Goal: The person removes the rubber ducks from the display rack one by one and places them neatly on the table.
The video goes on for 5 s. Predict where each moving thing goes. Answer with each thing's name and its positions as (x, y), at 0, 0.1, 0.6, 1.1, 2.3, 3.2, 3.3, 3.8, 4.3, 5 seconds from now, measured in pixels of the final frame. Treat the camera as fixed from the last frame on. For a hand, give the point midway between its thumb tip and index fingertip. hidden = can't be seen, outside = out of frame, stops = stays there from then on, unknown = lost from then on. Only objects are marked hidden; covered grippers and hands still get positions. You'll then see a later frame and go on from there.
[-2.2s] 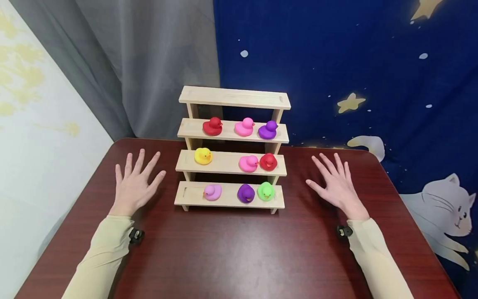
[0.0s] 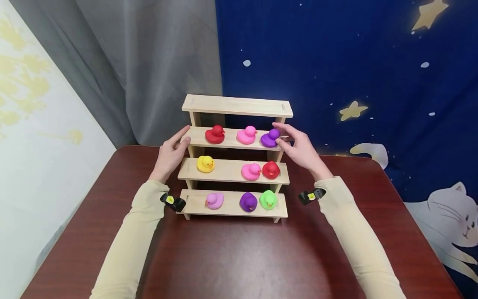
purple rubber duck: (270, 139) (270, 139) (276, 142) (289, 144) (307, 161) (304, 174) (304, 176) (304, 181) stops
right hand: (271, 132) (271, 133) (276, 138) (290, 141) (308, 160) (305, 174) (305, 176) (304, 182) (305, 179) (302, 160)

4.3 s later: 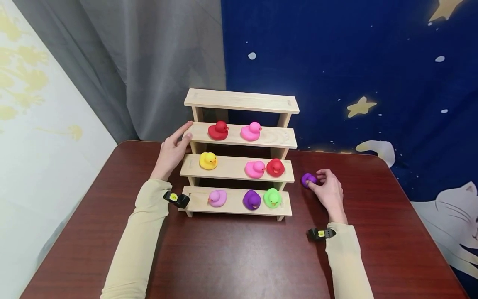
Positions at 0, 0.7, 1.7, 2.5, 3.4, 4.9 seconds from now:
pink rubber duck: (251, 132) (251, 132) (251, 132) (251, 132) (251, 134) (269, 144)
right hand: (309, 178) (308, 158) (290, 137) (268, 123) (246, 127) (267, 138)

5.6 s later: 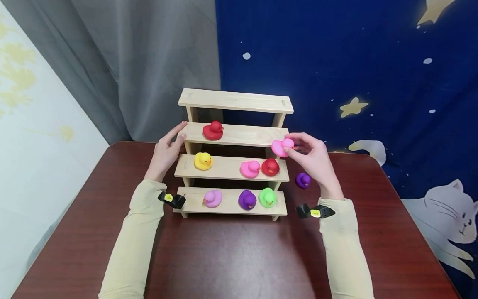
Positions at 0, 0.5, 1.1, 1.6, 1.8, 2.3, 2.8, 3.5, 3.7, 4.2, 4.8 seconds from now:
pink rubber duck: (282, 148) (294, 152) (305, 162) (314, 169) (318, 172) (321, 176) (321, 179) stops
right hand: (282, 143) (294, 148) (306, 158) (314, 165) (318, 168) (320, 173) (320, 177) (318, 178) (318, 179) (319, 178) (319, 171)

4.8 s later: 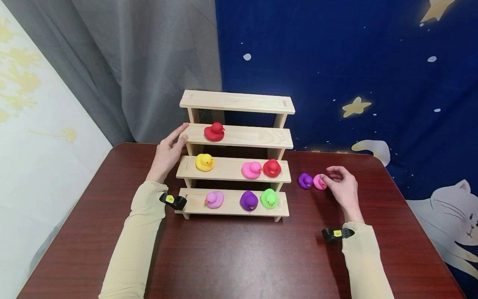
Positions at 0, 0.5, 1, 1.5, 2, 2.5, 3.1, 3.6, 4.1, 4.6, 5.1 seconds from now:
red rubber duck: (214, 132) (214, 132) (214, 132) (214, 132) (214, 132) (214, 132) (214, 132) (216, 133) (222, 132) (239, 134) (255, 138)
right hand: (321, 172) (317, 167) (306, 157) (282, 145) (254, 140) (231, 139) (215, 128) (213, 128) (220, 129) (238, 131) (256, 135)

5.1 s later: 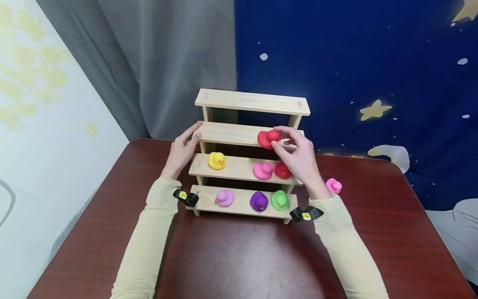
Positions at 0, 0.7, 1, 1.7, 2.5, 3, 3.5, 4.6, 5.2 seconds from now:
red rubber duck: (268, 139) (287, 140) (296, 141) (315, 147) (324, 161) (332, 167) (339, 172) (349, 181) (349, 187)
right hand: (269, 136) (288, 135) (299, 138) (319, 145) (327, 159) (335, 166) (342, 171) (353, 181) (352, 186)

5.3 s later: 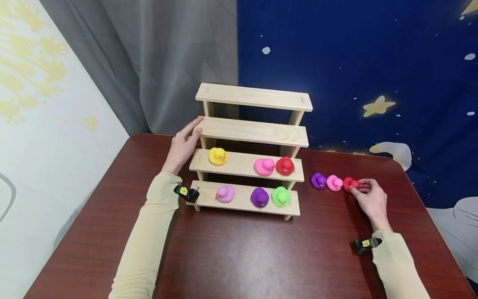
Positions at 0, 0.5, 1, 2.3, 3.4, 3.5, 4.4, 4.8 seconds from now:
red rubber duck: (285, 166) (285, 166) (285, 166) (285, 166) (286, 166) (287, 167) (310, 173) (324, 176)
left hand: (197, 122) (196, 124) (188, 130) (194, 156) stops
right hand: (352, 184) (357, 181) (348, 174) (301, 167) (282, 166) (284, 166) (309, 175) (324, 179)

